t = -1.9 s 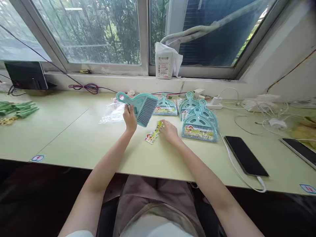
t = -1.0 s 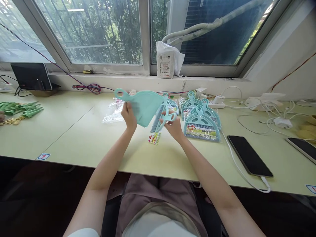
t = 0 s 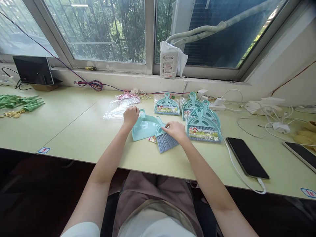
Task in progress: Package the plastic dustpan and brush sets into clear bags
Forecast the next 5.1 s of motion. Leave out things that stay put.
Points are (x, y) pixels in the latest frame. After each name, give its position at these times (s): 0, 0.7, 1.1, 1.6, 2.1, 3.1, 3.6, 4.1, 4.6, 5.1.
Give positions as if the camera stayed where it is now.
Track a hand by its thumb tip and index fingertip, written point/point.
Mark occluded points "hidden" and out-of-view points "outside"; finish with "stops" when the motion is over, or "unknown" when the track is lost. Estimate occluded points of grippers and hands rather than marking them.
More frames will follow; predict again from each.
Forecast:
teal plastic dustpan: (145, 127) (145, 127) (145, 126) (154, 128) (161, 133) (166, 134) (167, 135) (166, 135) (165, 121) (154, 110)
teal hand brush: (164, 138) (164, 138) (163, 138) (161, 132) (161, 138) (165, 138) (166, 138) (166, 138) (165, 124) (154, 113)
left hand: (138, 109)/(137, 112) (138, 111)/(136, 115) (142, 117)/(139, 120) (149, 124)/(145, 129) (144, 117)/(143, 121) (154, 124)/(153, 120) (154, 124)/(156, 127) (156, 122)/(157, 124) (162, 113)/(165, 110) (146, 109)/(145, 104)
right hand: (163, 127)/(166, 128) (162, 128)/(167, 129) (163, 128)/(166, 129) (161, 122)/(164, 123) (158, 129)/(161, 129) (160, 130)/(162, 128) (159, 130)/(162, 129) (159, 130)/(161, 129) (168, 113)/(169, 115) (175, 116)/(171, 114)

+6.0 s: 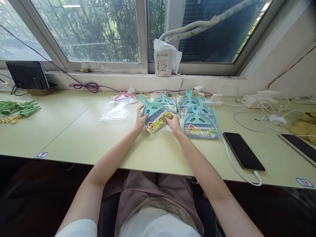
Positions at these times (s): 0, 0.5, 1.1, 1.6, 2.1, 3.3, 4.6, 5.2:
colorful paper label card: (159, 122) (160, 123) (159, 116) (162, 115) (159, 116) (161, 117) stops
clear plastic bag: (114, 113) (114, 113) (114, 113) (114, 113) (115, 114) (124, 113) (137, 106) (148, 104)
left hand: (149, 113)/(143, 106) (158, 119)/(151, 107) (155, 116)/(144, 105) (151, 110)/(144, 103) (125, 117)/(126, 116) (132, 117)/(137, 111) (139, 115)/(146, 106) (148, 116)/(155, 112)
right hand: (161, 115)/(164, 117) (164, 116)/(168, 119) (171, 113)/(176, 111) (163, 116)/(164, 115) stops

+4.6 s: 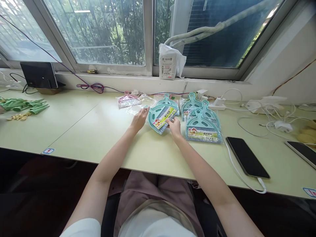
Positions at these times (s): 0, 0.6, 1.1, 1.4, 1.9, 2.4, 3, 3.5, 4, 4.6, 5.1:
teal plastic dustpan: (161, 116) (163, 115) (162, 111) (160, 110) (164, 109) (164, 109) (163, 109) (164, 108) (166, 109) (167, 108) (163, 107)
teal hand brush: (161, 116) (163, 115) (162, 112) (161, 111) (164, 109) (165, 110) (164, 110) (164, 109) (167, 110) (168, 110) (163, 108)
colorful paper label card: (164, 118) (166, 118) (165, 115) (164, 115) (167, 115) (168, 115) (167, 116) (168, 115) (170, 118) (171, 117) (167, 112)
clear plastic bag: (141, 107) (152, 106) (159, 102) (159, 102) (163, 102) (164, 103) (163, 103) (164, 102) (166, 103) (167, 102) (163, 100)
left hand: (142, 115)/(150, 107) (151, 117)/(158, 113) (135, 101)/(138, 102) (151, 108)/(154, 109) (161, 117)/(159, 110) (158, 118)/(154, 108) (159, 115)/(149, 108) (163, 118)/(150, 106) (165, 120)/(153, 107) (166, 121)/(155, 108) (161, 117)/(150, 106)
right hand: (165, 118)/(167, 117) (167, 120)/(168, 118) (166, 116)/(168, 115) (165, 116)/(167, 116) (168, 115)/(170, 114) (169, 116)/(171, 114) (168, 116)/(170, 115) (171, 115)/(171, 114) (177, 114)/(175, 114) (179, 112)/(177, 113) (172, 112)/(171, 110)

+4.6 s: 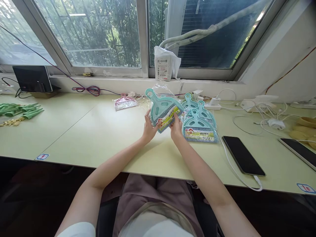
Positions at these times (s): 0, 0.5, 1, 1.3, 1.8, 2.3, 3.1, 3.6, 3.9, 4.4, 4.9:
teal plastic dustpan: (163, 110) (159, 108) (159, 108) (159, 108) (166, 107) (162, 109) (163, 112) (153, 111) (147, 111) (151, 114) (154, 113)
teal hand brush: (164, 111) (159, 109) (159, 109) (159, 109) (166, 108) (163, 110) (163, 112) (153, 111) (147, 111) (151, 115) (154, 113)
colorful paper label card: (168, 118) (163, 114) (163, 114) (163, 115) (168, 113) (165, 115) (166, 117) (155, 116) (148, 115) (153, 120) (155, 119)
clear plastic bag: (162, 104) (158, 102) (158, 102) (159, 102) (167, 108) (164, 110) (165, 114) (154, 113) (148, 113) (152, 117) (155, 116)
left hand: (162, 123)/(151, 109) (158, 118)/(146, 108) (157, 119)/(146, 106) (152, 115)/(150, 109) (168, 127)/(168, 121) (158, 118)/(155, 115) (162, 122)/(162, 121) unknown
right hand: (175, 113)/(173, 114) (168, 113)/(168, 112) (166, 115)/(167, 112) (166, 114)/(168, 112) (171, 113)/(173, 111) (169, 116)/(170, 112) (168, 118)/(170, 113) (165, 118)/(161, 115) (165, 119)/(164, 109) (164, 116)/(162, 118) (165, 115)/(168, 108)

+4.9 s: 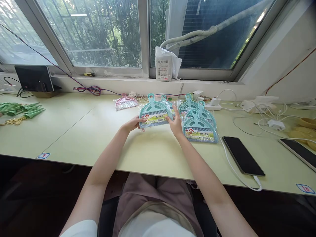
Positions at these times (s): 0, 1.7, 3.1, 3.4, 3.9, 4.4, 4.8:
teal plastic dustpan: (155, 113) (161, 110) (160, 109) (158, 111) (154, 110) (155, 111) (159, 111)
teal hand brush: (155, 113) (161, 111) (160, 110) (158, 112) (154, 111) (155, 112) (159, 112)
left hand: (148, 121)/(149, 120) (152, 114)/(151, 115) (150, 114)/(149, 113) (153, 116)/(141, 106) (155, 118)/(141, 104) (148, 117)/(141, 104) (148, 119)/(147, 108)
right hand: (166, 115)/(168, 108) (166, 116)/(174, 113) (172, 115)/(173, 109) (170, 117)/(171, 112) (166, 118)/(168, 111) (166, 117)/(168, 112) (170, 116)/(172, 111)

